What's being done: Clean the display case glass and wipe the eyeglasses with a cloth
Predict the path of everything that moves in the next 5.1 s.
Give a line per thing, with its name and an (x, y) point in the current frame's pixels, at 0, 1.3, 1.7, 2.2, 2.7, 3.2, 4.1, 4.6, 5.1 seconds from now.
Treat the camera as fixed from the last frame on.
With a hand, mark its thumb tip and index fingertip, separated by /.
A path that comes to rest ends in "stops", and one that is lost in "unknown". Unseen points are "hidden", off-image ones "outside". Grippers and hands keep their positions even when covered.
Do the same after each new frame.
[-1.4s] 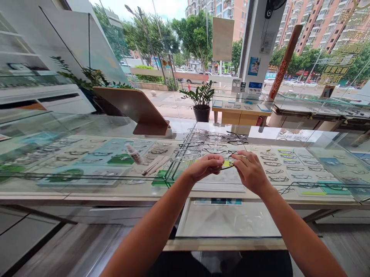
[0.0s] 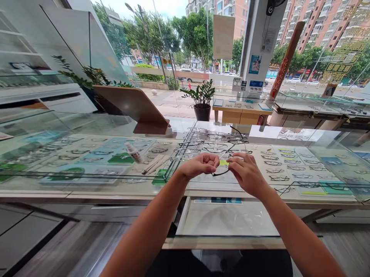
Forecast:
black half-rim eyeglasses: (227, 164) (243, 154) (253, 148) (251, 149) (235, 155) (236, 154) (242, 149) (244, 147) (245, 146)
small white spray bottle: (134, 153) (134, 153) (133, 148) (215, 158) (218, 152) (221, 153) (211, 145) (136, 142) (133, 153)
left hand: (218, 170)/(212, 167) (130, 144)/(126, 145) (151, 141)/(146, 143) (210, 134)/(220, 157) (225, 148)/(221, 157) (229, 150)/(224, 158) (219, 146)/(214, 150) (148, 140)/(145, 141) (139, 148)/(126, 142)
right hand: (230, 168)/(226, 170) (236, 161)/(236, 164) (247, 151)/(246, 152) (245, 151)/(244, 151) (234, 156)/(235, 160) (235, 155)/(235, 159) (243, 149)/(242, 151) (245, 147)/(245, 148) (245, 146)/(244, 147)

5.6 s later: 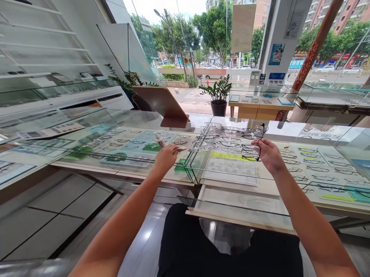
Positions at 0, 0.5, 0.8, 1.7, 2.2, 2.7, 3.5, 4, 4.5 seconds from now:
black half-rim eyeglasses: (258, 142) (258, 143) (259, 142) (258, 143) (259, 142) (257, 144) (255, 140) (256, 123) (272, 94)
beige cleaning cloth: (180, 148) (236, 158) (237, 164) (232, 167) (227, 168) (240, 162) (246, 161) (248, 149) (256, 115)
left hand: (178, 149)/(180, 148) (231, 159)/(238, 158) (231, 168)/(239, 166) (235, 165)/(230, 166) (236, 162)/(228, 161) (239, 145)/(231, 149) (249, 149)/(245, 153) (255, 136)/(244, 133) (272, 116)/(266, 117)
right hand: (259, 141)/(259, 143) (258, 141)/(258, 143) (259, 141)/(259, 143) (257, 142)/(258, 143) (259, 142)/(258, 144) (259, 142)/(256, 143) (252, 140)/(249, 141) (256, 123)/(253, 125) (271, 94)/(266, 101)

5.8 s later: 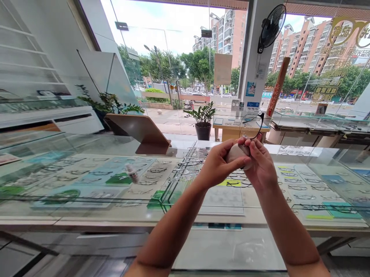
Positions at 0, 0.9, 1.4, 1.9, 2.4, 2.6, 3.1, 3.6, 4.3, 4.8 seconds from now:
black half-rim eyeglasses: (251, 135) (252, 136) (246, 139) (243, 140) (244, 140) (245, 140) (244, 140) (238, 147) (232, 151) (232, 152)
beige cleaning cloth: (238, 155) (239, 157) (238, 160) (238, 157) (237, 159) (237, 157) (235, 161) (218, 148) (225, 152) (223, 153)
left hand: (253, 161)/(247, 147) (251, 159)/(248, 145) (244, 155)/(246, 155) (240, 143)/(243, 146) (246, 160)/(244, 154) (247, 155)/(244, 145) (242, 148)/(244, 156) (214, 129)/(219, 140) (227, 148)/(229, 144) (225, 134)/(222, 146)
right hand: (252, 142)/(247, 144) (252, 143)/(249, 146) (247, 142)/(245, 145) (244, 143)/(244, 144) (246, 141)/(245, 145) (245, 142)/(245, 144) (246, 141)/(245, 145) (239, 146)/(238, 150) (232, 151)/(231, 153) (230, 153)/(230, 155)

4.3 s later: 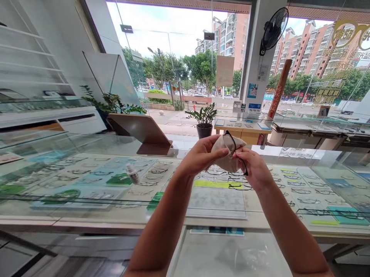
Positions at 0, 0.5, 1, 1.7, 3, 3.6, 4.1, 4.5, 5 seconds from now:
black half-rim eyeglasses: (235, 152) (236, 153) (237, 154) (233, 157) (234, 154) (235, 152) (244, 147) (241, 156) (239, 150)
beige cleaning cloth: (228, 153) (227, 154) (228, 154) (225, 155) (225, 154) (222, 150) (208, 146) (214, 151) (210, 150)
left hand: (231, 150)/(232, 145) (229, 134)/(225, 147) (234, 148)/(232, 145) (231, 134)/(225, 147) (234, 149)/(230, 145) (214, 125)/(218, 137) (228, 146)/(217, 140) (236, 162)/(233, 133) (235, 158)/(228, 131)
right hand: (235, 152)/(235, 155) (233, 155)/(233, 157) (236, 154)/(235, 156) (230, 156)/(230, 158) (232, 155)/(232, 157) (234, 152)/(234, 154) (246, 148)/(245, 153) (244, 153)/(245, 163) (247, 148)/(244, 155)

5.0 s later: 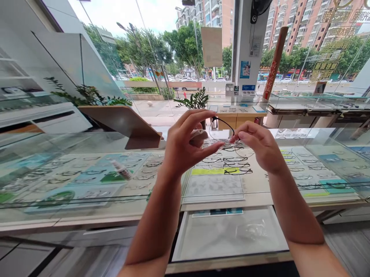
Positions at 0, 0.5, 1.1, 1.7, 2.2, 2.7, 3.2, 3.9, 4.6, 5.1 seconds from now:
black half-rim eyeglasses: (230, 135) (225, 117) (227, 117) stops
beige cleaning cloth: (198, 138) (187, 131) (186, 132) (186, 131) (186, 132) (185, 132) (185, 134) (189, 133) stops
left hand: (226, 144)/(216, 115) (218, 131)/(201, 104) (218, 130)/(200, 112) (218, 127)/(198, 110) (217, 127)/(199, 107) (214, 127)/(200, 105) (216, 129)/(198, 106) (213, 125)/(200, 104) (216, 126)/(204, 108) (218, 126)/(202, 110)
right hand: (238, 132)/(236, 140) (239, 132)/(254, 109) (243, 128)/(255, 109) (247, 129)/(257, 106) (250, 128)/(261, 108) (252, 127)/(261, 107) (251, 126)/(256, 108) (252, 126)/(260, 108) (248, 127)/(260, 107) (248, 127)/(258, 109)

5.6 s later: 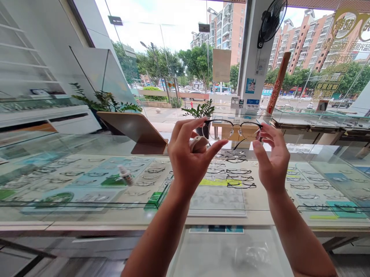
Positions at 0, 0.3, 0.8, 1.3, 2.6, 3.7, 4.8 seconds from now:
black half-rim eyeglasses: (234, 129) (237, 129) (236, 129) (234, 128) (238, 133) (240, 133) (245, 139)
beige cleaning cloth: (198, 145) (201, 141) (203, 143) (203, 147) (204, 148) (206, 145) (214, 168)
left hand: (226, 140)/(208, 120) (225, 138)/(212, 118) (225, 136)/(208, 115) (227, 138)/(204, 117) (231, 142)/(209, 119) (232, 143)/(213, 118) (227, 137)/(226, 132)
right hand: (254, 141)/(260, 124) (253, 144)/(266, 124) (249, 146)/(265, 123) (256, 138)/(261, 121) (272, 132)/(266, 128) (273, 132)/(269, 132) (244, 151)/(248, 129)

